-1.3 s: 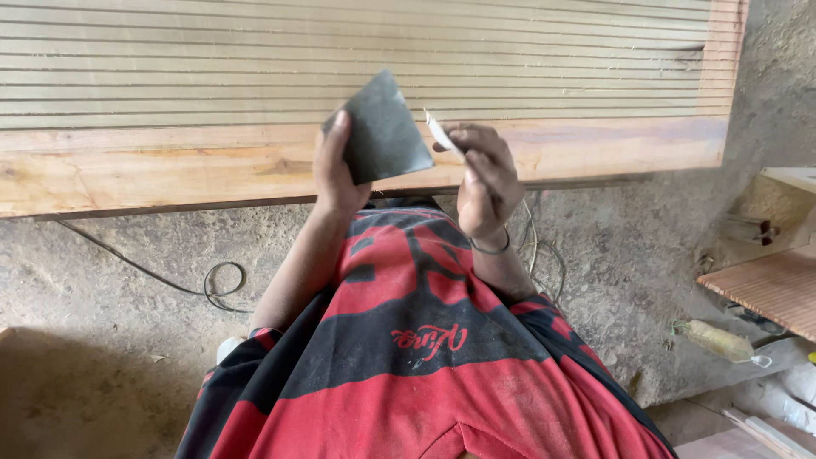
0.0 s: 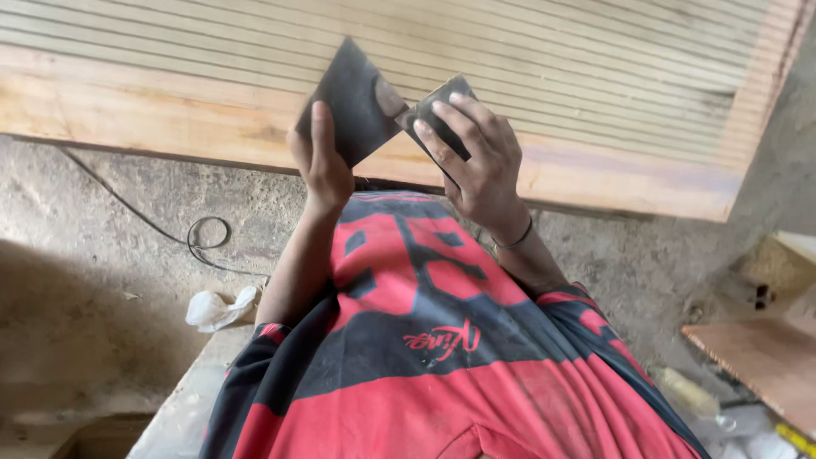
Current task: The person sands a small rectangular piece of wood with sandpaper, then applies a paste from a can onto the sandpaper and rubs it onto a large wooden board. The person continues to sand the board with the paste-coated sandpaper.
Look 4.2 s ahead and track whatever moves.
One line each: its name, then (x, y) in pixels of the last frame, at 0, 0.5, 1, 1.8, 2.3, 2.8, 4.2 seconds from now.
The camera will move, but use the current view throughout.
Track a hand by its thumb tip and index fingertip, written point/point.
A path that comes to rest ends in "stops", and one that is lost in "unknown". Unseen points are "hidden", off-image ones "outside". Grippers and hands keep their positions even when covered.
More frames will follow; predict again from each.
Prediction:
large dark square scraper plate: (351, 105) (238, 73) outside (45, 88) (76, 76) (107, 61) (171, 72)
small metal putty scraper: (440, 115) (318, 128) (319, 126) (323, 135) (348, 143) (370, 132) (149, 112)
left hand: (320, 115)/(331, 92) (184, 74)/(197, 47) outside outside/(4, 61) (6, 55)/(36, 47) (36, 42)/(72, 39) (118, 36)/(151, 40)
right hand: (446, 150)/(424, 123) (342, 135)/(310, 118) (323, 129)/(313, 109) (323, 145)/(315, 128) (342, 149)/(336, 133) (361, 146)/(354, 128) (163, 128)/(130, 90)

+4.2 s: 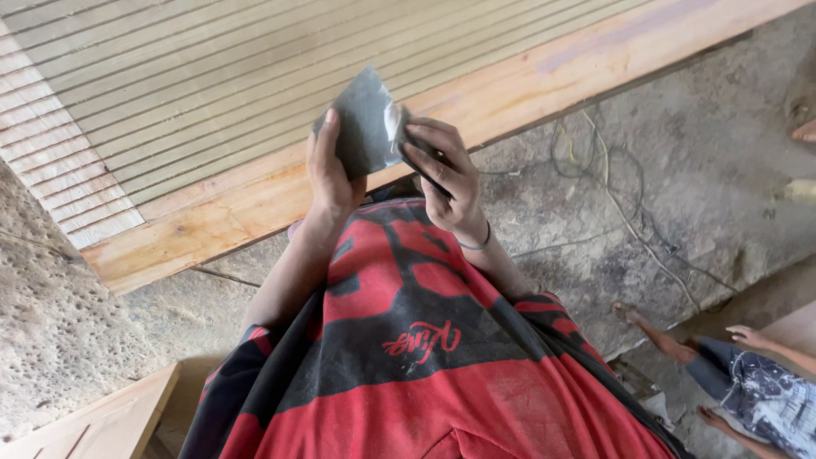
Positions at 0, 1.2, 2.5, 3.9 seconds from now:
large dark square scraper plate: (363, 124) (308, 80) (297, 127) (271, 120)
small metal putty scraper: (421, 150) (470, 97) (473, 100) (497, 76)
left hand: (323, 116)/(335, 108) (272, 83)/(295, 95) (263, 117)/(280, 130) (239, 119)/(244, 123)
right hand: (427, 159)/(410, 139) (471, 96)/(466, 88) (471, 93)/(473, 89) (490, 79)/(502, 62)

